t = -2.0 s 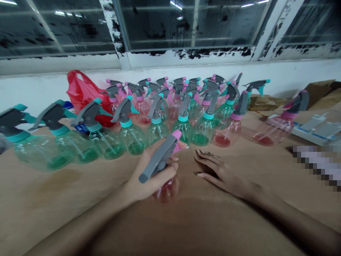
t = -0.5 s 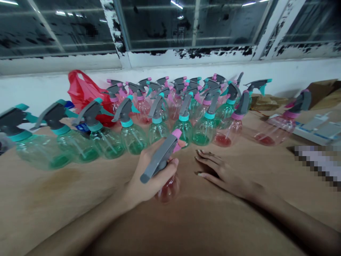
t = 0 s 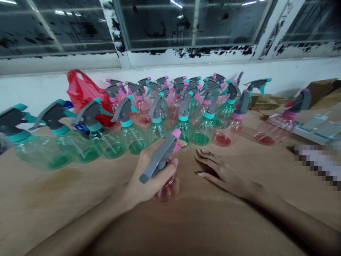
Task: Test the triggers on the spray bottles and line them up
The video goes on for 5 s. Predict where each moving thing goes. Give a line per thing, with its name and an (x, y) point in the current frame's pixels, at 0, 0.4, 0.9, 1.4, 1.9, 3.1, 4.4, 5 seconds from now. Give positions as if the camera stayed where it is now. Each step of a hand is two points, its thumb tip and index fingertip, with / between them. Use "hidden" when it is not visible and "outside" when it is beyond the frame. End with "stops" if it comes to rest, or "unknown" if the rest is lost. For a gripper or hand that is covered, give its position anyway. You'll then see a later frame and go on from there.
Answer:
pink spray bottle with grey trigger head: (166, 174) (166, 174) (166, 175) (168, 176) (209, 170) (256, 120) stops
pink spray bottle with grey trigger head: (281, 124) (281, 124) (281, 124) (281, 124) (281, 124) (281, 124) (276, 121) (260, 147)
left hand: (175, 159)/(175, 160) (174, 161)/(177, 163) (172, 162)/(179, 161) (176, 159)/(176, 159) (224, 154)/(223, 139) (236, 173)/(239, 160) (266, 156)/(266, 153) (285, 157)/(269, 130)
right hand: (203, 176)/(196, 157) (203, 175)/(196, 157) (203, 176)/(196, 157) (203, 176)/(195, 158) (218, 202)/(210, 156) (251, 124)/(259, 115) (274, 121)/(282, 117) (256, 160)/(261, 149)

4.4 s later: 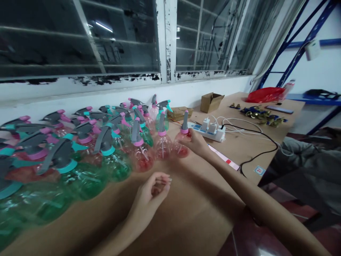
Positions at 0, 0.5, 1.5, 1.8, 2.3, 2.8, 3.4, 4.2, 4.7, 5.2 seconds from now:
pink spray bottle with grey trigger head: (183, 139) (158, 180) outside outside outside outside outside outside outside outside
left hand: (168, 185)/(169, 181) (163, 193)/(155, 165) outside/(5, 253) outside/(22, 233) outside/(22, 233) outside/(23, 234) outside/(23, 243) outside/(25, 237) outside/(24, 243) outside
right hand: (179, 141)/(184, 135) (155, 198)/(160, 181) outside/(92, 227) (99, 248)/(97, 224) (103, 247)/(99, 223) (105, 247)/(100, 223) (108, 246)/(102, 222) stops

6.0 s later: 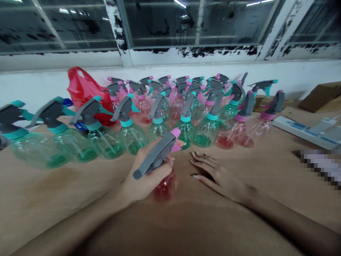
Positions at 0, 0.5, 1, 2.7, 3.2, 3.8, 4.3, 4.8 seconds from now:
left hand: (168, 162)/(173, 157) (168, 160)/(171, 159) (169, 158)/(171, 153) (165, 163)/(167, 161) (169, 159)/(175, 150) (169, 157)/(173, 154) (169, 158)/(171, 154) (168, 164)/(170, 164)

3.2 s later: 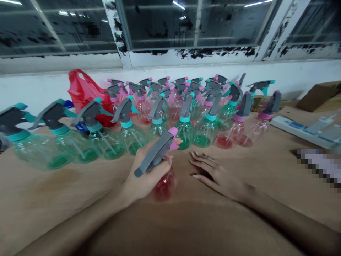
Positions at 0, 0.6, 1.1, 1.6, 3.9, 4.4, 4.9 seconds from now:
pink spray bottle with grey trigger head: (162, 174) (162, 174) (162, 174) (161, 176) (162, 173) (161, 173) (217, 170)
left hand: (168, 159)/(175, 150) (169, 157)/(173, 154) (168, 158)/(171, 154) (168, 163)/(169, 163) (168, 158)/(174, 146) (167, 156)/(168, 157) (225, 152)/(229, 137)
right hand: (197, 178)/(189, 162) (197, 178)/(190, 162) (197, 178)/(190, 162) (197, 178)/(190, 162) (197, 178)/(189, 162) (197, 180)/(190, 159) (209, 196)/(209, 164)

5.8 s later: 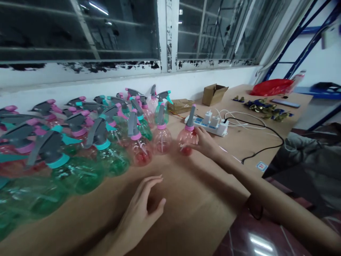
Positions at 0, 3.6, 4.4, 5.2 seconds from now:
right hand: (184, 146)/(187, 129) outside outside unknown

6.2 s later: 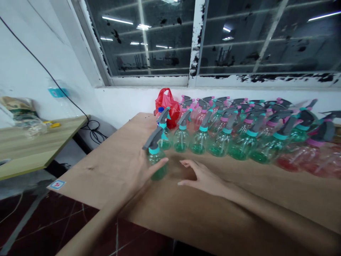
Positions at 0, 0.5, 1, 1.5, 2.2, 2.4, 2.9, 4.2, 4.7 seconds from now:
green spray bottle with grey trigger head: (156, 159) (219, 165) (238, 168) (232, 163) (234, 161) stops
left hand: (165, 159)/(155, 146) (230, 170)/(217, 154) (265, 158)/(260, 141) (238, 150)/(251, 140) (242, 153)/(256, 144) (243, 153)/(255, 143) (242, 150)/(250, 146) (241, 149)/(245, 147) (242, 149)/(244, 150)
right hand: (182, 184)/(181, 163) (214, 184)/(215, 156) (231, 189)/(226, 153) (242, 190)/(235, 159) (248, 183)/(239, 165) stops

